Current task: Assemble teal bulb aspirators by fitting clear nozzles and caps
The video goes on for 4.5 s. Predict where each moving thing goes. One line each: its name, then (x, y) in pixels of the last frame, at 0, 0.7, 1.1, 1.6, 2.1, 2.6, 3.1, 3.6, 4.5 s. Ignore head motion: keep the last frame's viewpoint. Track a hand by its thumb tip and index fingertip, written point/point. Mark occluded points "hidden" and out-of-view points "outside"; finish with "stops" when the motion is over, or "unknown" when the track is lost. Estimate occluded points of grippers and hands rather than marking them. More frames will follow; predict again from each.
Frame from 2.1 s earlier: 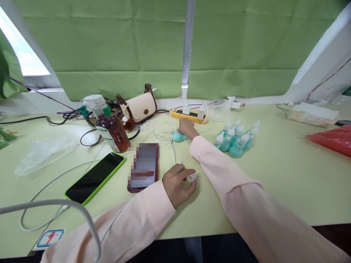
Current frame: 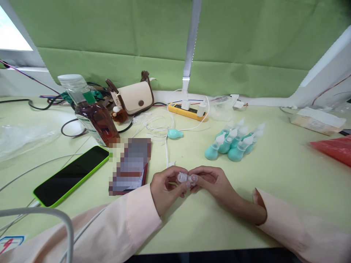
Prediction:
clear plastic nozzle chamber: (188, 178) (190, 181) (188, 182) (192, 187) (188, 187) (189, 183) (190, 187) (195, 186) (205, 189)
left hand: (193, 182)/(190, 176) (194, 186)/(193, 180) (192, 187)/(193, 179) (196, 193)/(192, 182) (187, 192)/(188, 187) (191, 189)/(188, 183) (198, 198)/(185, 186) (194, 193)/(191, 182) (177, 168)/(181, 156)
right hand: (191, 178)/(188, 177) (193, 181)/(191, 181) (191, 182)/(188, 187) (192, 182)/(197, 197) (191, 194)/(191, 187) (190, 188)/(190, 177) (191, 192)/(190, 183) (196, 190)/(205, 194) (200, 191)/(203, 194)

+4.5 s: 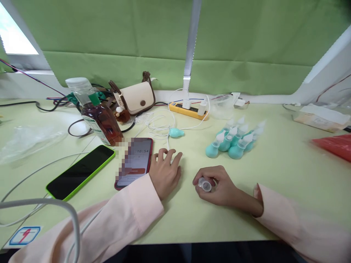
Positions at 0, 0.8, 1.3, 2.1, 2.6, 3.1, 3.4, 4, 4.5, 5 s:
teal rubber bulb: (176, 133) (181, 154) (185, 174) (182, 189) (180, 188) (182, 191) (182, 192) (183, 193) (188, 196) (189, 195)
clear plastic nozzle chamber: (205, 185) (202, 185) (213, 186) (207, 182) (208, 181) (203, 190) (202, 193) (201, 195) (209, 189) (207, 191)
left hand: (178, 165)/(182, 154) (177, 138)/(183, 130) (188, 178)/(193, 167) (186, 184)/(186, 183) (185, 183)/(186, 181) (189, 182)/(190, 192) (187, 182)/(189, 196) (188, 182)/(187, 198) (202, 199)/(196, 190) (205, 201)/(203, 195)
right hand: (200, 187)/(203, 189) (194, 189)/(218, 190) (202, 189)/(218, 189) (200, 187)/(200, 179) (207, 189)/(198, 170) (203, 193)/(201, 191) (201, 199)/(200, 196) (201, 203)/(195, 196) (203, 192)/(201, 186) (207, 179)/(208, 194)

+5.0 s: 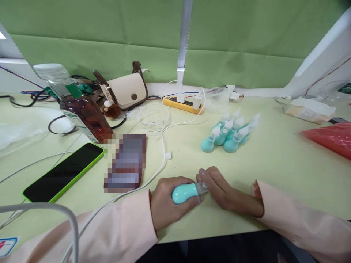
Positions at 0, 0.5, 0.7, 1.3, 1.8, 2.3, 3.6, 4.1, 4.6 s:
teal rubber bulb: (184, 194) (184, 195) (183, 194) (181, 198) (185, 207) (175, 189) (174, 185) (174, 187) (171, 175)
clear plastic nozzle chamber: (202, 188) (200, 189) (198, 188) (202, 191) (208, 203) (195, 181) (193, 182) (193, 184) (191, 170)
white cone tip cap: (168, 156) (168, 156) (168, 156) (168, 156) (168, 156) (181, 155) (202, 182) (201, 183) (201, 167)
left hand: (201, 198)/(198, 192) (196, 197)/(196, 191) (195, 196)/(195, 189) (197, 204)/(196, 191) (200, 216)/(199, 200) (191, 192)/(189, 185) (190, 189)/(187, 182) (191, 190)/(190, 183) (189, 176)/(188, 170)
right hand: (203, 176)/(203, 190) (204, 187)/(190, 180) (206, 187)/(187, 184) (195, 159)/(185, 171) (174, 160)/(168, 151) (182, 161)/(183, 156) (205, 189)/(208, 188) (203, 195)/(209, 192) (198, 176)/(195, 163)

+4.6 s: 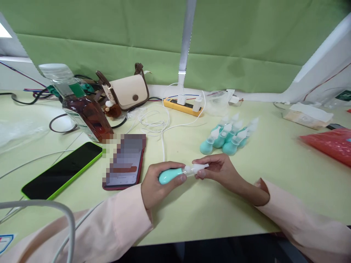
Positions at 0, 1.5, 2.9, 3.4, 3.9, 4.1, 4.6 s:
teal rubber bulb: (170, 176) (210, 162) (207, 162) (206, 179) (210, 188) (211, 185) (212, 183)
clear plastic nozzle chamber: (190, 171) (214, 152) (211, 153) (199, 183) (203, 188) (202, 186) (203, 184)
white cone tip cap: (200, 168) (220, 146) (215, 149) (197, 187) (198, 192) (194, 182) (181, 168)
right hand: (197, 177)/(194, 165) (215, 146)/(214, 147) (206, 158)/(208, 147) (199, 184)/(193, 179) (200, 188)/(202, 192) (201, 184)/(203, 189) (198, 181)/(203, 186)

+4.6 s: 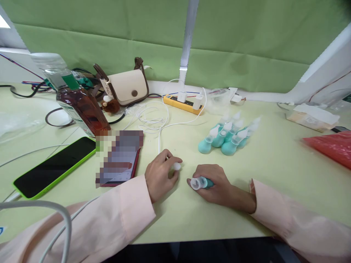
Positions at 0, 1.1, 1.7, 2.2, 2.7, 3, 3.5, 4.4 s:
teal rubber bulb: (208, 183) (198, 186) (201, 183) (199, 187) (198, 188) (199, 188) (200, 188) (197, 159)
clear plastic nozzle chamber: (199, 183) (188, 185) (189, 183) (187, 188) (188, 190) (188, 190) (188, 189) (188, 175)
left hand: (175, 170)/(182, 163) (199, 193)/(181, 185) (196, 185)/(181, 187) (192, 186)/(181, 188) (197, 194)/(184, 192) (196, 195)/(186, 195) (195, 194)/(184, 197) (191, 181)/(185, 172)
right hand: (194, 181)/(198, 186) (197, 183)/(193, 185) (193, 182)/(191, 183) (194, 185)/(192, 188) (195, 186)/(193, 189) (195, 190)/(195, 193) (193, 192)/(194, 195) (194, 165)/(194, 149)

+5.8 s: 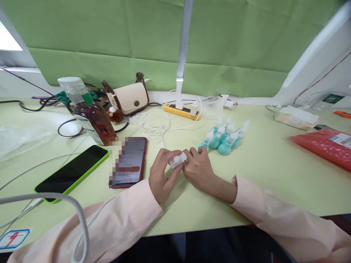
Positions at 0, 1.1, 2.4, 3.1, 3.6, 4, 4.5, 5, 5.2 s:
clear plastic nozzle chamber: (178, 160) (196, 178) (197, 179) (198, 180) (196, 178) (197, 177) (198, 180) stops
left hand: (180, 164)/(183, 154) (192, 185)/(196, 171) (194, 185)/(195, 182) (191, 182)/(197, 181) (189, 179)/(193, 183) (190, 179)/(193, 180) (193, 185)/(196, 187) (191, 182)/(195, 184) (192, 184)/(196, 187)
right hand: (187, 159)/(184, 164) (195, 185)/(195, 173) (196, 186)/(195, 180) (196, 187)/(197, 183) (196, 184)/(195, 182) (196, 182)/(196, 181) (198, 186)/(197, 185) (196, 188)/(198, 183) (195, 189)/(197, 184)

